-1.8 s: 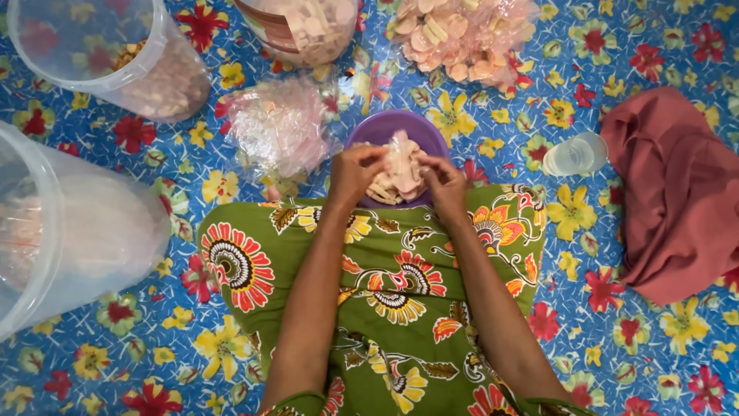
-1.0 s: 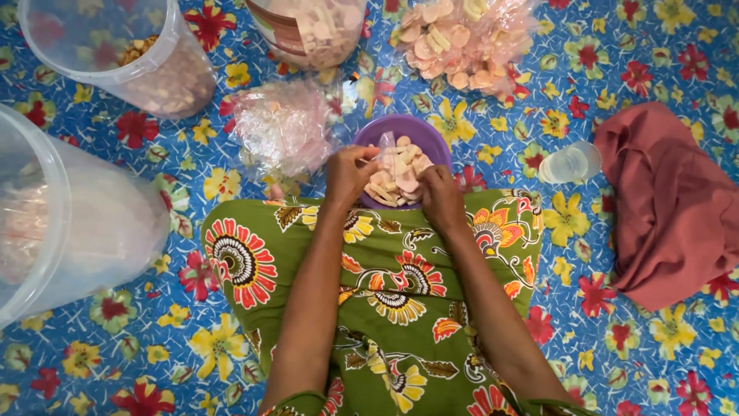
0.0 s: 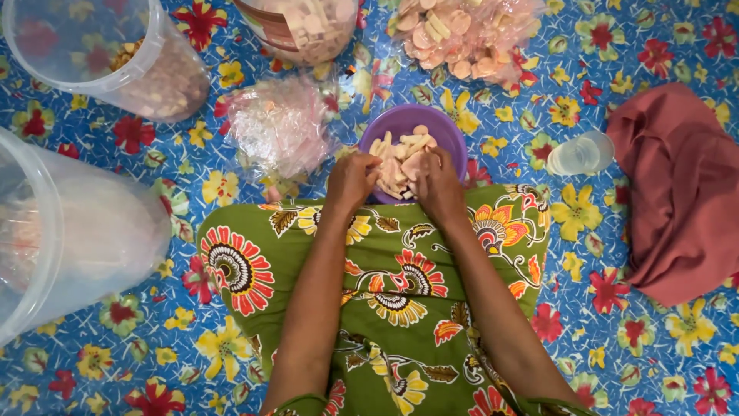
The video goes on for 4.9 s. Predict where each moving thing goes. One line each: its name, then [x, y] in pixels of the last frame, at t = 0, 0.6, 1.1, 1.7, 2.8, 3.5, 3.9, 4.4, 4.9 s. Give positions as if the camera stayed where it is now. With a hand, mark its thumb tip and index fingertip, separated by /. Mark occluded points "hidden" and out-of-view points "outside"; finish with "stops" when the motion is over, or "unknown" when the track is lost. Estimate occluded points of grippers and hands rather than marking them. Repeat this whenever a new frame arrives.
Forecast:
small clear plastic bag: [390, 170] [396, 168] [408, 170] [409, 174] [403, 177] [408, 171] stops
left hand: [379, 175]/[381, 164] [378, 171]/[382, 157] [390, 172]/[391, 155] [390, 172]/[391, 156] [408, 192]/[402, 147] [400, 164]/[399, 145] [407, 180]/[372, 117] [403, 184]/[387, 131] [402, 163]/[382, 131]
right hand: [417, 178]/[421, 158] [429, 162]/[434, 155] [432, 163]/[438, 156] [428, 167]/[434, 158] [408, 178]/[417, 166] [418, 174]/[422, 172] [419, 175]/[426, 174] [416, 175]/[423, 171] [423, 170]/[429, 167]

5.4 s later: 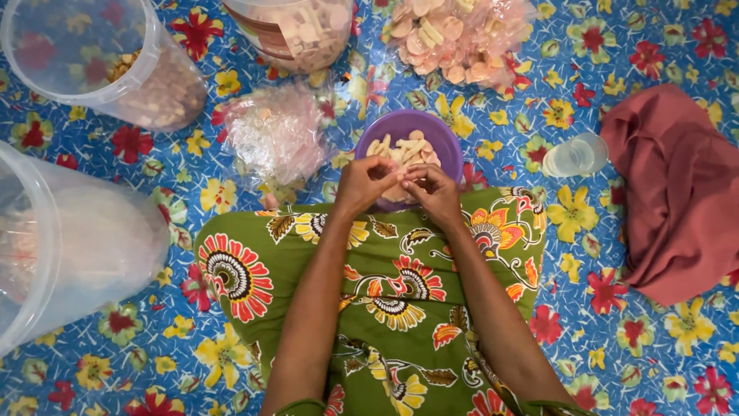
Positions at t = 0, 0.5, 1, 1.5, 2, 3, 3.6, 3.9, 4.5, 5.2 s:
small clear plastic bag: [397, 183] [397, 177] [391, 183] [386, 179] [392, 177] [395, 179] [396, 179] [394, 179] [385, 171] outside
left hand: [399, 177]/[396, 164] [395, 162]/[396, 155] [391, 162]/[391, 158] [385, 158]/[388, 155] [398, 167]/[399, 164] [393, 161]/[394, 157] [404, 172]/[404, 163] [397, 168]/[397, 165] [382, 158]/[384, 163] [357, 133]/[357, 122]
right hand: [403, 184]/[407, 175] [410, 177]/[414, 172] [404, 186]/[409, 182] [402, 185]/[407, 180] [396, 190]/[398, 180] [412, 171]/[414, 168] [404, 179]/[407, 172] [406, 181]/[408, 178] [406, 179]/[410, 183] outside/[490, 10]

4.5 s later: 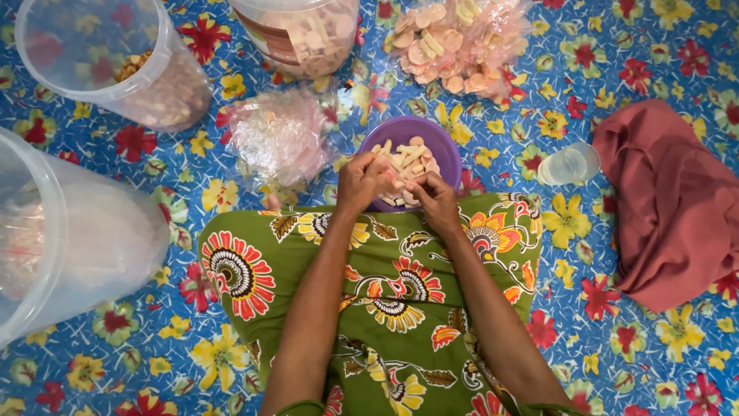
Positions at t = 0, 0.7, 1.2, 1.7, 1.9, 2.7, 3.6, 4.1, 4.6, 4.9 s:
small clear plastic bag: [385, 177] [450, 10] hidden hidden hidden hidden hidden hidden hidden hidden
small clear plastic bag: hidden hidden hidden hidden [275, 127] [379, 164] [399, 171] [399, 167] [411, 182] [412, 182]
left hand: [382, 164]/[384, 169] [358, 139]/[358, 128] [351, 139]/[351, 130] [276, 133]/[269, 122] [298, 144]/[280, 129] [369, 152]/[350, 147] [381, 157]/[376, 155] [376, 160]/[368, 140] [413, 182]/[408, 176] [404, 179]/[402, 177]
right hand: [405, 185]/[409, 189] [493, 12]/[488, 26] [432, 159]/[432, 150] [424, 177]/[423, 166] [425, 178]/[424, 167] [403, 195]/[405, 175] [425, 172]/[426, 169] [418, 176]/[418, 171] [407, 187]/[410, 185] [409, 184]/[413, 185]

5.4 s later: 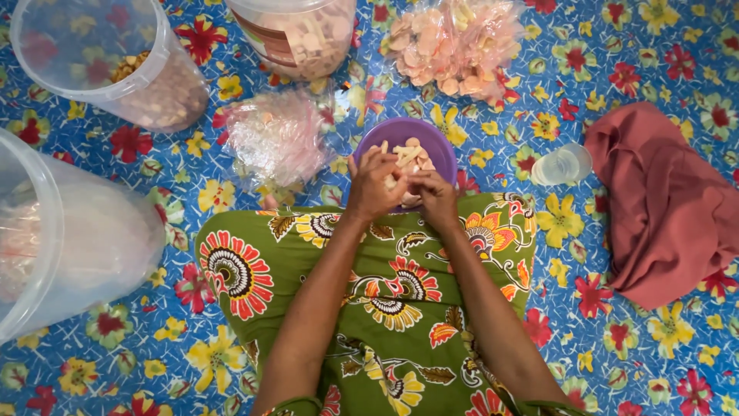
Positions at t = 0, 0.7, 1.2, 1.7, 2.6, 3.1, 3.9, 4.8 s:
small clear plastic bag: [408, 173] [404, 169] [402, 156] [398, 158] [402, 171] [408, 179] stops
left hand: [404, 178]/[397, 180] [413, 183]/[404, 149] [397, 166]/[389, 144] [399, 169]/[392, 144] [398, 176]/[397, 156] [411, 186]/[410, 157] [408, 184]/[406, 163] [411, 195]/[409, 164]
right hand: [414, 184]/[404, 181] [419, 183]/[416, 181] [425, 176]/[423, 164] [409, 208]/[407, 192] [408, 191]/[412, 175] [418, 183]/[410, 180] stops

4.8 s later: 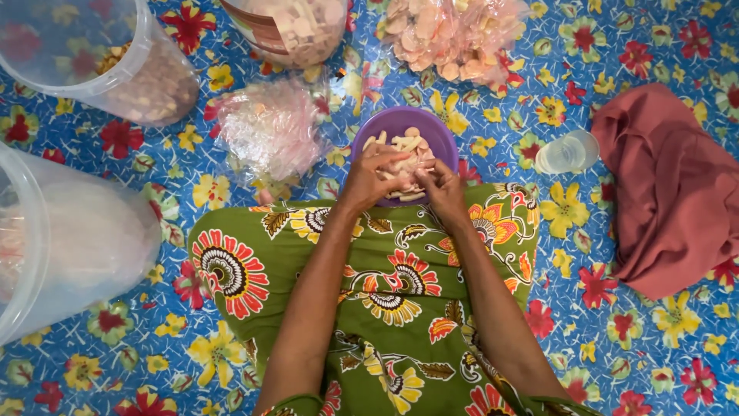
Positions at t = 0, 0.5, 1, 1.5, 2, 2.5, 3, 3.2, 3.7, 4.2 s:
small clear plastic bag: [408, 170] [403, 170] [399, 159] [402, 170] [406, 174] [407, 168] [401, 154] [400, 155] [401, 159] [407, 171]
left hand: [411, 187]/[408, 155] [408, 182]/[407, 158] [396, 168]/[394, 154] [393, 172]/[393, 159] [401, 182]/[403, 164] [405, 173]/[406, 153] [394, 160]/[395, 145] [393, 161]/[394, 144] [392, 163]/[395, 146] [399, 173]/[402, 157]
right hand: [414, 172]/[412, 167] [410, 176]/[405, 165] [408, 189]/[405, 173] [409, 173]/[416, 164] [411, 176]/[417, 166] [414, 170]/[418, 161] [402, 200]/[405, 182] [401, 203]/[405, 189] [425, 172]/[418, 173] [421, 169]/[416, 165]

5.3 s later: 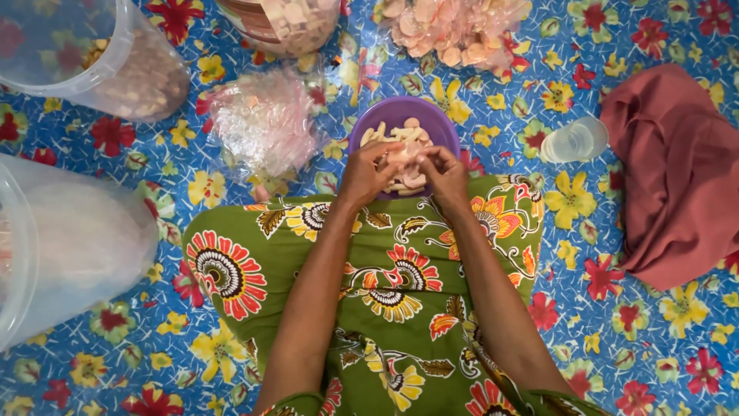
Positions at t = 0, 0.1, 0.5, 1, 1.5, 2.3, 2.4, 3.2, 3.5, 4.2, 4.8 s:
left hand: [403, 168]/[403, 145] [397, 163]/[397, 138] [390, 157]/[389, 133] [392, 161]/[390, 137] [394, 164]/[393, 140] [405, 175]/[403, 131] [405, 174]/[398, 127] [401, 175]/[402, 150] [399, 172]/[398, 150] [404, 172]/[404, 164] [391, 154]/[394, 154]
right hand: [417, 159]/[418, 153] [426, 154]/[426, 145] [421, 175]/[423, 166] [415, 182]/[416, 177] [417, 167]/[417, 158] [414, 162]/[419, 154] [418, 158]/[421, 153] [422, 154]/[426, 151] [409, 167]/[429, 145] [407, 172]/[409, 167] [410, 168]/[412, 166]

